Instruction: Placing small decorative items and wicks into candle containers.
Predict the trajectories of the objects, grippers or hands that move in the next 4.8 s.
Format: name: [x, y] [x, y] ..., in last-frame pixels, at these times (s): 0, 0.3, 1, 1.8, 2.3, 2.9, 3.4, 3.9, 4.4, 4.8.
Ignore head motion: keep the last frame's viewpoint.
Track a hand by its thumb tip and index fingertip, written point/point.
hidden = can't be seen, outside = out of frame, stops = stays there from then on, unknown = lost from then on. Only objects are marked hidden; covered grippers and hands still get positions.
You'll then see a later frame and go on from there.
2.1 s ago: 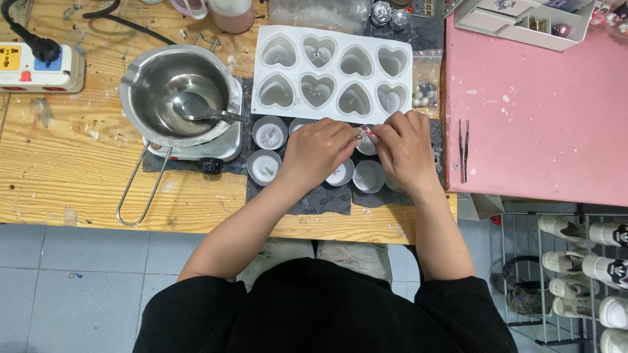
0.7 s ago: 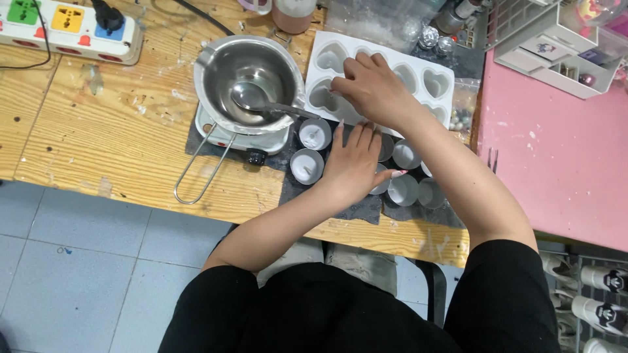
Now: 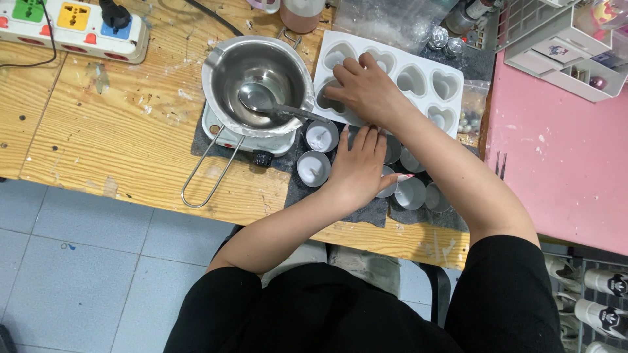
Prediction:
short candle wick with metal tab: hidden hidden hidden hidden hidden [473, 201] [489, 205] [490, 199] [487, 199] [481, 194]
left hand: [398, 178]/[379, 130] [398, 178]/[380, 131] [401, 180]/[379, 132] [413, 185]/[420, 156] [435, 206]/[448, 186] [471, 202]/[478, 185] [486, 204]/[478, 192] [492, 195]/[482, 190] [488, 193]/[474, 187] [481, 177]/[465, 176]
right hand: [345, 97]/[335, 95] [346, 97]/[334, 94] [344, 97]/[335, 95] [507, 153]/[523, 146] [459, 210]/[473, 198] [476, 206]/[486, 204] [486, 210]/[496, 208] [485, 208]/[497, 204] [483, 206]/[492, 203] [482, 205]/[494, 199]

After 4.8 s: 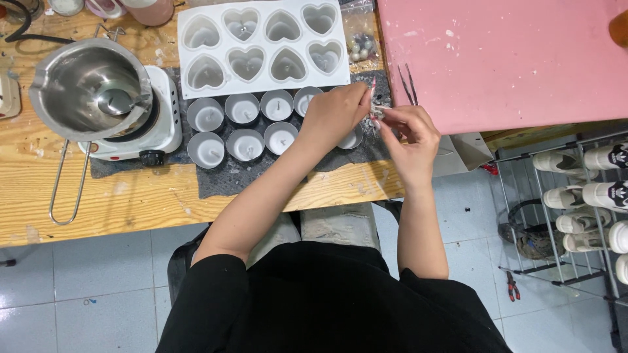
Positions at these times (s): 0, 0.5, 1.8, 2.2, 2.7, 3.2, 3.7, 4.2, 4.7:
short candle wick with metal tab: [376, 112] [372, 117] [390, 112] [363, 104] [348, 96] [326, 87] [324, 73] [320, 80] [314, 83]
left hand: [370, 94]/[357, 100] [367, 96]/[353, 104] [349, 84]/[344, 108] [360, 98]/[353, 112] [342, 103]/[338, 106] [322, 94]/[314, 85] [314, 85]/[309, 68] [305, 84]/[311, 92] [300, 80]/[307, 92]
right hand: [380, 123]/[385, 110] [381, 127]/[386, 119] [402, 106]/[397, 115] [367, 112]/[368, 112] [355, 104]/[356, 101] [331, 82]/[335, 83] [337, 69]/[339, 66] [327, 81]/[328, 75] [321, 86]/[323, 78]

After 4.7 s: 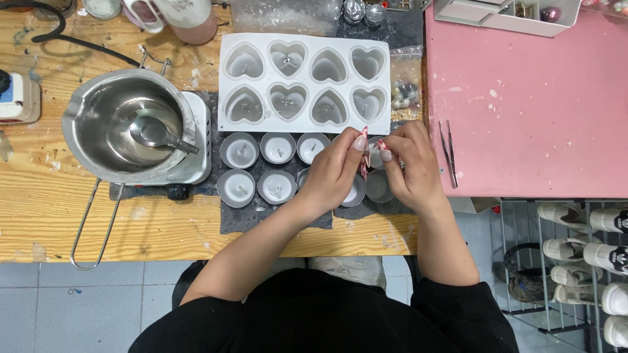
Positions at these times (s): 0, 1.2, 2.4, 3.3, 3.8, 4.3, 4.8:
short candle wick with metal tab: [374, 145] [367, 92] hidden [339, 71] stops
left hand: [361, 141]/[361, 148] [362, 148]/[351, 147] [365, 152]/[350, 149] [367, 152]/[352, 148] [373, 154]/[362, 149] [375, 162]/[373, 152] [389, 181]/[392, 167]
right hand: [380, 149]/[385, 143] [377, 93]/[377, 90] [340, 67]/[335, 62] [364, 49]/[372, 41] [464, 140]/[473, 140] [461, 164]/[482, 159] [424, 168]/[431, 165]

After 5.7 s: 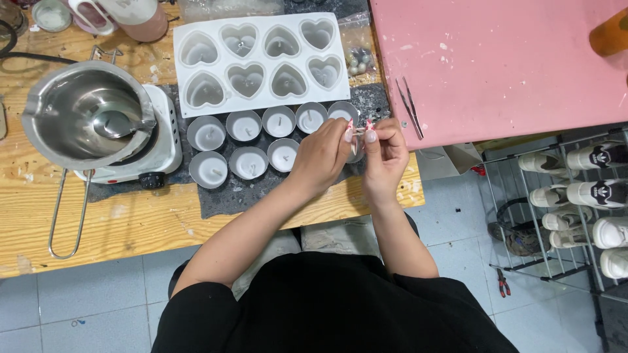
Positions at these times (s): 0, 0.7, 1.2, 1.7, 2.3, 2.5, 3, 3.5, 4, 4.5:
short candle wick with metal tab: [359, 129] [352, 131] [350, 128] [347, 117] hidden hidden hidden hidden hidden [316, 41]
left hand: [350, 134]/[343, 136] [345, 130]/[342, 126] [343, 123]/[344, 139] [335, 112]/[341, 137] [333, 122]/[324, 127] [334, 124]/[324, 129] [332, 119]/[323, 125] [330, 119]/[323, 118] stops
right hand: [368, 133]/[370, 139] [360, 136]/[364, 131] [362, 137]/[364, 124] [360, 124]/[362, 115] [337, 32]/[330, 30] [331, 31]/[325, 31] [332, 36]/[320, 32] [332, 35]/[321, 33] [330, 34]/[319, 31] [373, 54]/[370, 12]

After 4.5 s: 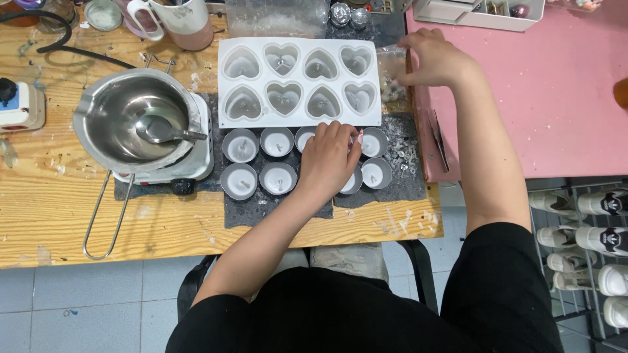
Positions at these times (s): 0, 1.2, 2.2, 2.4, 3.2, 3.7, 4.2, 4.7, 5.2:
small clear plastic zip bag: [392, 75] [377, 108] [355, 138] [353, 132] [345, 170] [349, 166] [354, 152] [357, 147] [396, 151]
bunch of small decorative beads: [392, 90] [356, 123] [364, 153] [361, 152] hidden hidden [344, 158] [344, 142] [406, 121]
left hand: [360, 141]/[352, 139] [355, 137]/[351, 93] [353, 151]/[345, 135] [334, 131]/[335, 130] [344, 143]/[327, 156] [340, 143]/[329, 159] [362, 180]/[365, 115] [352, 157]/[349, 123] [385, 132]/[383, 105]
right hand: [401, 82]/[403, 42] [397, 117]/[392, 116] [359, 139]/[360, 121] [353, 146]/[351, 119] [341, 167]/[340, 170] [359, 155]/[355, 165] [364, 151]/[368, 159] [378, 133]/[371, 130] [378, 123]/[347, 128]

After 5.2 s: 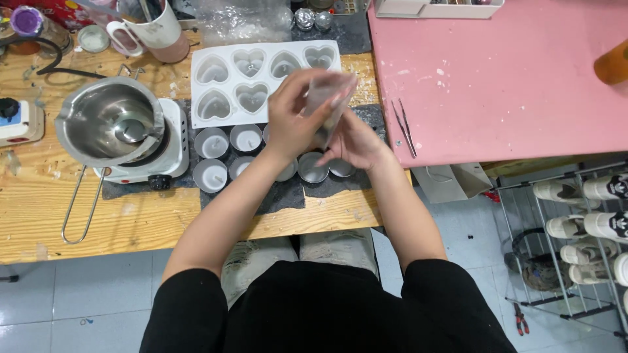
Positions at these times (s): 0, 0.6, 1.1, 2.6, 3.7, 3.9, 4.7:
small clear plastic zip bag: [329, 103] [405, 76] [396, 72] [385, 46] [439, 63] stops
bunch of small decorative beads: [369, 97] [435, 74] [381, 92] [367, 94] stops
left hand: [336, 99]/[330, 74] [379, 98]/[383, 66] [372, 108]/[370, 75] [385, 78]/[375, 70] [347, 90]/[352, 81] [346, 116]/[347, 96] [308, 133]/[310, 117]
right hand: [341, 99]/[314, 107] [416, 64]/[436, 50] [397, 69]/[406, 49] [388, 66]/[404, 46] [383, 97]/[390, 87] [388, 130]/[386, 119] [388, 113]/[390, 107]

